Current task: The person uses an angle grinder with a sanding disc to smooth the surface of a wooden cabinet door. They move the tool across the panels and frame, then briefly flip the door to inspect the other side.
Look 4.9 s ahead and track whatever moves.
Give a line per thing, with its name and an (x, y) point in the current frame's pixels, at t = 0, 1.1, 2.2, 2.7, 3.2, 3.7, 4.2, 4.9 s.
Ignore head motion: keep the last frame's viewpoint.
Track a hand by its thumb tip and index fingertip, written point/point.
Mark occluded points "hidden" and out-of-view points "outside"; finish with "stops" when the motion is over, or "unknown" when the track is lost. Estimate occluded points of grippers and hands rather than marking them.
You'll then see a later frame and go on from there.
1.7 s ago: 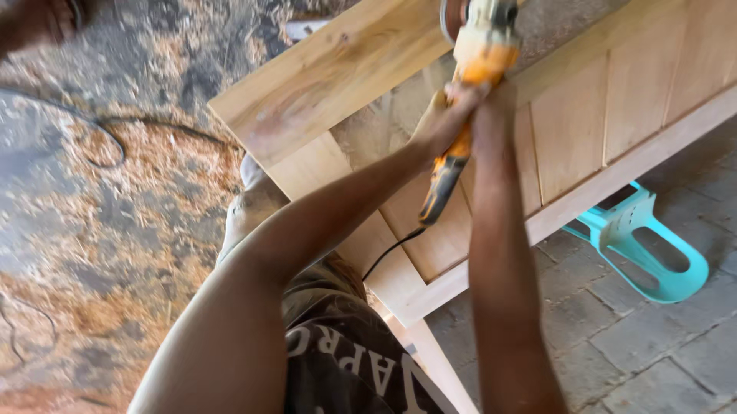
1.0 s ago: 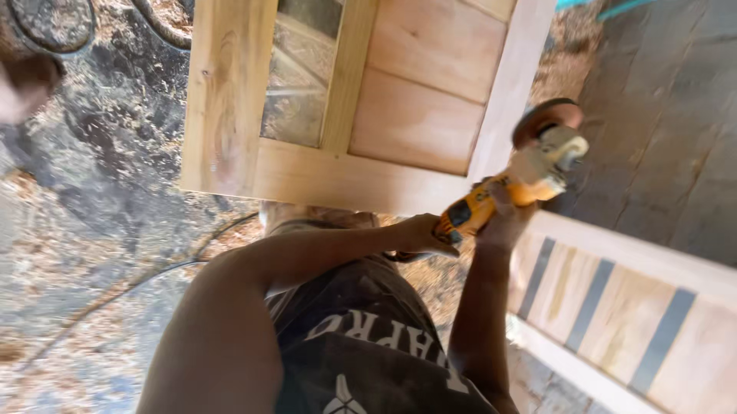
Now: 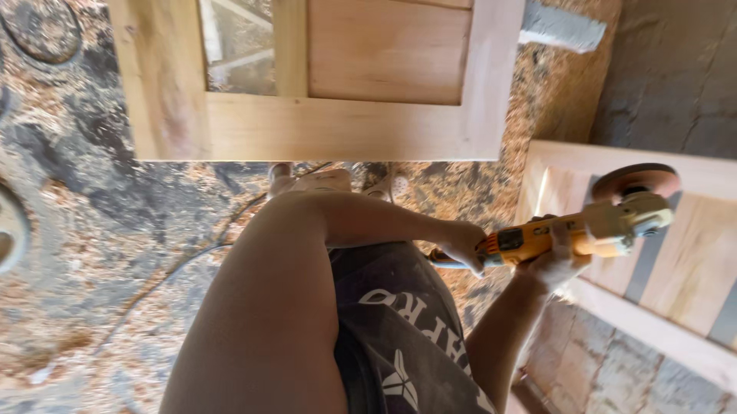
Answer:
orange angle grinder with sanding disc: (564, 236) outside outside outside (359, 37) (357, 18) (354, 31) outside
left hand: (479, 277)/(475, 263) (474, 9)/outside outside outside (351, 61)/(358, 31) (351, 43)/(357, 12) (349, 54)/(353, 26) outside
right hand: (559, 223)/(584, 214) (484, 1)/outside outside outside (352, 61)/(343, 48) (353, 39)/(342, 27) (352, 49)/(342, 34) outside

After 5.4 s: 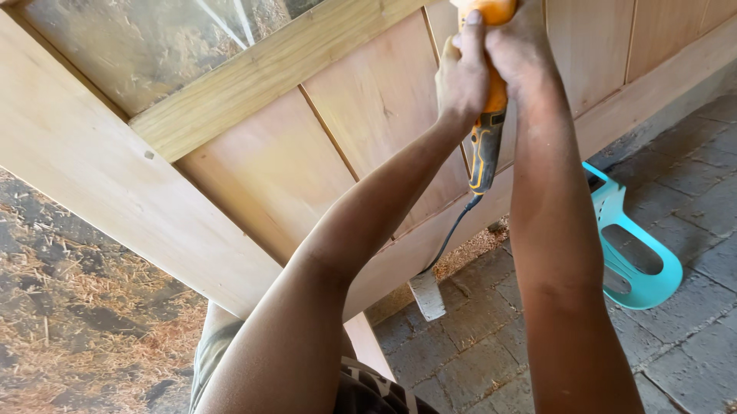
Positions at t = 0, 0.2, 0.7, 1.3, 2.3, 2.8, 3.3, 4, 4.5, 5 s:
orange angle grinder with sanding disc: (488, 34) (481, 37) (399, 72) (462, 58) (547, 24) (445, 83) (312, 155) (355, 118) (289, 156) (358, 111)
left hand: (471, 21)/(474, 44) (461, 21)/(467, 44) (369, 80)/(398, 68) (437, 57)/(453, 64) (535, 6)/(518, 29) (427, 82)/(437, 91) (290, 168)/(318, 141) (329, 125)/(356, 115) (260, 171)/(295, 146) (333, 115)/(358, 104)
right hand: (459, 33)/(470, 17) (451, 36)/(457, 19) (377, 80)/(383, 57) (436, 65)/(440, 46) (521, 22)/(530, 4) (422, 91)/(426, 71) (294, 173)/(306, 148) (334, 132)/(339, 110) (256, 182)/(266, 150) (339, 125)/(345, 105)

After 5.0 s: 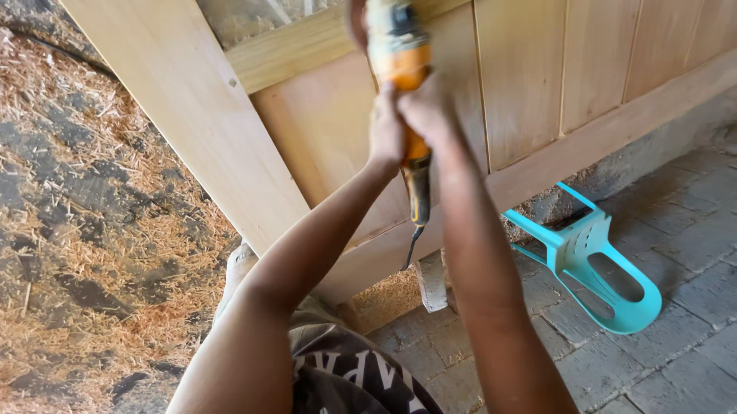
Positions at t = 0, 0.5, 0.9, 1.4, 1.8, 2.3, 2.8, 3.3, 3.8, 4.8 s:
orange angle grinder with sanding disc: (405, 84) (465, 200) (484, 339) outside (591, 369) (654, 284) outside (726, 83) (550, 21) outside
left hand: (384, 84)/(401, 84) (448, 209)/(449, 202) (416, 385)/(417, 364) outside/(417, 410) (484, 363)/(489, 345) (628, 309)/(611, 280) (727, 244)/(715, 217) (699, 89)/(687, 80) (528, 43)/(522, 33) outside
right hand: (390, 90)/(395, 76) (449, 202)/(467, 186) (479, 350)/(492, 335) outside (579, 361)/(595, 351) (652, 287)/(665, 275) outside (734, 83)/(727, 65) (558, 23)/(551, 11) outside

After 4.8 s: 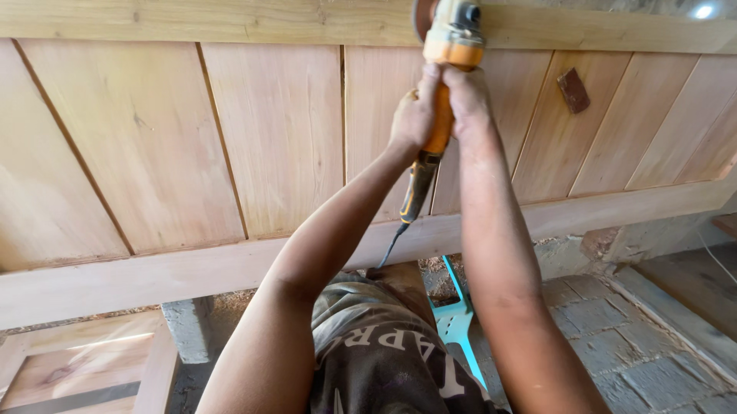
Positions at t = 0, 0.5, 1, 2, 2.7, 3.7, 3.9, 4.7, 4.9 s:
orange angle grinder with sanding disc: (444, 80) (356, 70) (330, 82) (287, 88) (367, 98) (334, 96) (281, 86) (325, 72) (343, 86)
left hand: (432, 71)/(437, 97) (324, 66)/(362, 85) (299, 94)/(329, 87) (248, 94)/(293, 92) (337, 99)/(364, 118) (297, 97)/(337, 109) (242, 86)/(294, 93) (308, 88)/(334, 97) (310, 80)/(341, 91)
right hand: (438, 68)/(434, 62) (334, 58)/(335, 52) (308, 85)/(309, 71) (259, 82)/(259, 74) (350, 92)/(347, 83) (309, 88)/(308, 83) (254, 77)/(256, 66) (305, 72)/(309, 59) (323, 74)/(323, 64)

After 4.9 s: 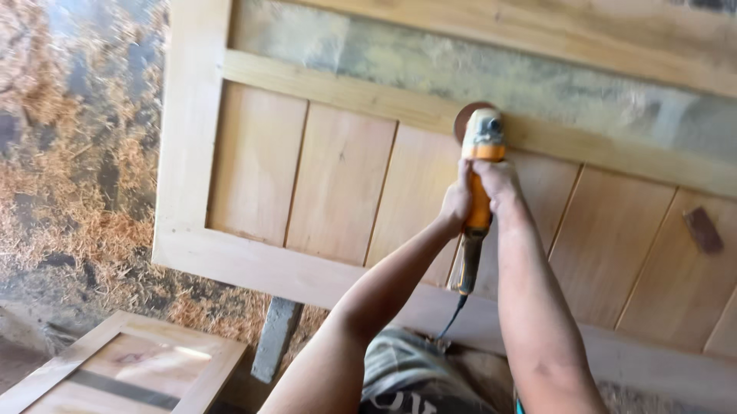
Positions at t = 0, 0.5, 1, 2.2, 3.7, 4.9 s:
orange angle grinder with sanding disc: (480, 173) (499, 173) (680, 213) (527, 182) (681, 330) outside
dark reddish sanding block: (702, 230) (702, 230) (702, 230) (702, 230) (702, 230) (643, 238)
left hand: (461, 160)/(474, 178) (489, 167)/(498, 179) (671, 205)/(660, 230) (506, 177)/(510, 186) (608, 391)/(592, 377) (667, 269)/(657, 241)
right hand: (469, 160)/(469, 156) (496, 167)/(498, 162) (676, 203)/(664, 199) (513, 172)/(512, 168) (695, 328)/(693, 321) outside

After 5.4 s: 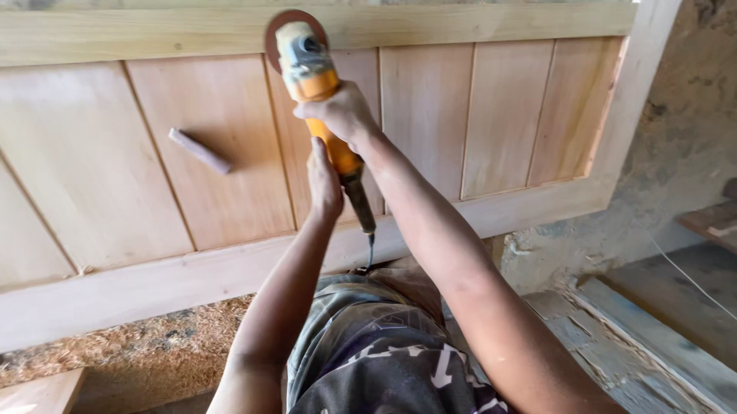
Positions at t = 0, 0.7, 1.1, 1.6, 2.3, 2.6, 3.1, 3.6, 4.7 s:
orange angle grinder with sanding disc: (320, 103) (473, 87) (531, 79) (462, 74) (519, 93) (479, 82) (507, 82) (482, 78) (303, 82)
left hand: (314, 143)/(341, 146) (467, 103)/(470, 119) (524, 80)/(513, 114) (445, 86)/(459, 114) (504, 97)/(498, 126) (463, 88)/(471, 118) (489, 86)/(489, 118) (467, 87)/(478, 114) (289, 100)/(328, 115)
right hand: (301, 113)/(303, 99) (462, 82)/(459, 77) (526, 66)/(519, 66) (450, 70)/(449, 65) (510, 81)/(506, 79) (469, 73)/(466, 65) (497, 68)/(493, 67) (471, 72)/(467, 66) (276, 89)/(279, 78)

